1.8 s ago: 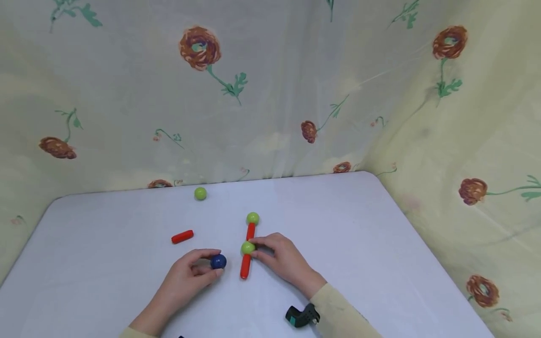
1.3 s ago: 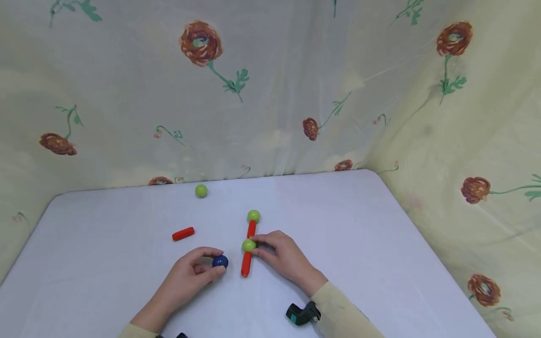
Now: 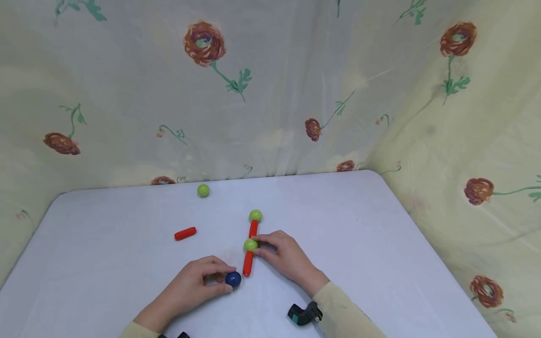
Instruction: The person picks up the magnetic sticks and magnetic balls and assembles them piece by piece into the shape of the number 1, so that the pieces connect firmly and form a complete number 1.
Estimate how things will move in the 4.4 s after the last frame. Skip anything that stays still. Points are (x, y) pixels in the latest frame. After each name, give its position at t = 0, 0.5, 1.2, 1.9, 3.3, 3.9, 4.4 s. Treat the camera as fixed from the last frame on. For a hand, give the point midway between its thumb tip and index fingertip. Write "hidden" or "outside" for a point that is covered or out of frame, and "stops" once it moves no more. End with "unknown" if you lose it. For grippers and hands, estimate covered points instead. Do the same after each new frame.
blue magnetic ball: (232, 279) (237, 283) (239, 282) (239, 281) (234, 267) (234, 265) (237, 263)
chain of green balls and red sticks: (250, 245) (250, 245) (250, 245) (249, 245) (243, 233) stops
left hand: (243, 272) (245, 277) (248, 277) (247, 277) (243, 262) (242, 261) (234, 252)
right hand: (259, 241) (260, 241) (259, 242) (258, 241) (252, 229) stops

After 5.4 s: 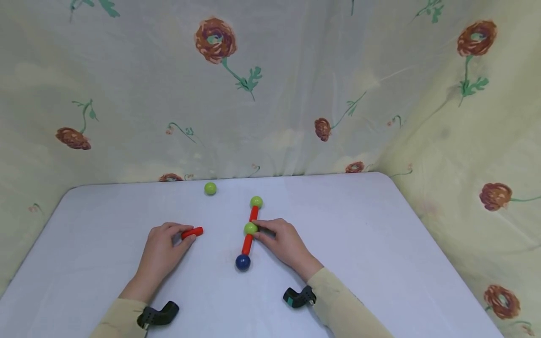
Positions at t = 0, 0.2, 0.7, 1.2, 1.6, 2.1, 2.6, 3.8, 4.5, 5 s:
red magnetic stick: (192, 233) (192, 233) (190, 236) (191, 237) (190, 238) (198, 242) (211, 254) (229, 275) (229, 274) (229, 268)
left hand: (203, 229) (203, 230) (201, 232) (202, 235) (201, 234) (210, 239) (223, 252) (238, 271) (239, 269) (239, 262)

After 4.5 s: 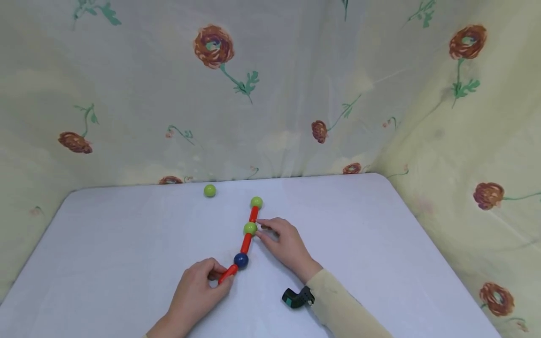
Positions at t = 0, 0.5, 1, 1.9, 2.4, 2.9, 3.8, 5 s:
left hand: (238, 269) (238, 263) (239, 260) (238, 266) (242, 266) (242, 269) (242, 268) (222, 189)
right hand: (262, 226) (258, 236) (250, 247) stops

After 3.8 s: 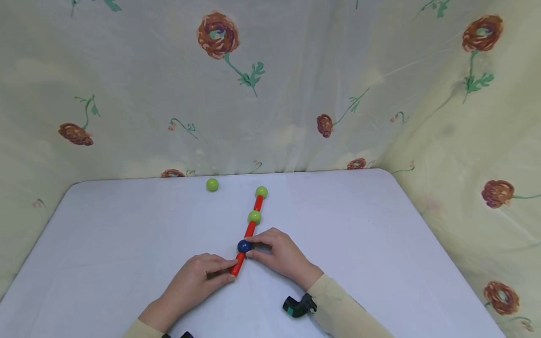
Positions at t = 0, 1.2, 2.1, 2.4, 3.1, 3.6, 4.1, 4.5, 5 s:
green magnetic ball: (212, 185) (213, 185) (200, 218) (199, 240) (210, 271) (217, 279) (223, 283) (224, 284) (228, 282)
left hand: (245, 264) (224, 184) (212, 215) (214, 233) (223, 264) (230, 272) (234, 278) (235, 279) (238, 277)

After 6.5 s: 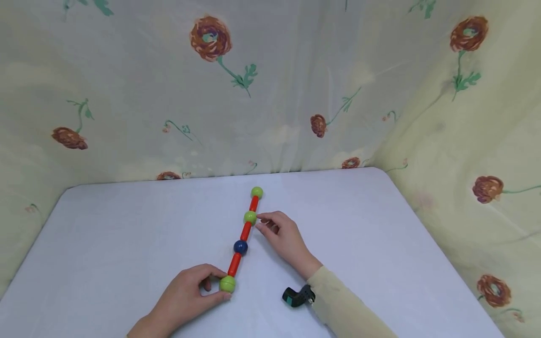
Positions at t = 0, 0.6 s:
green magnetic ball: (227, 284) (229, 296)

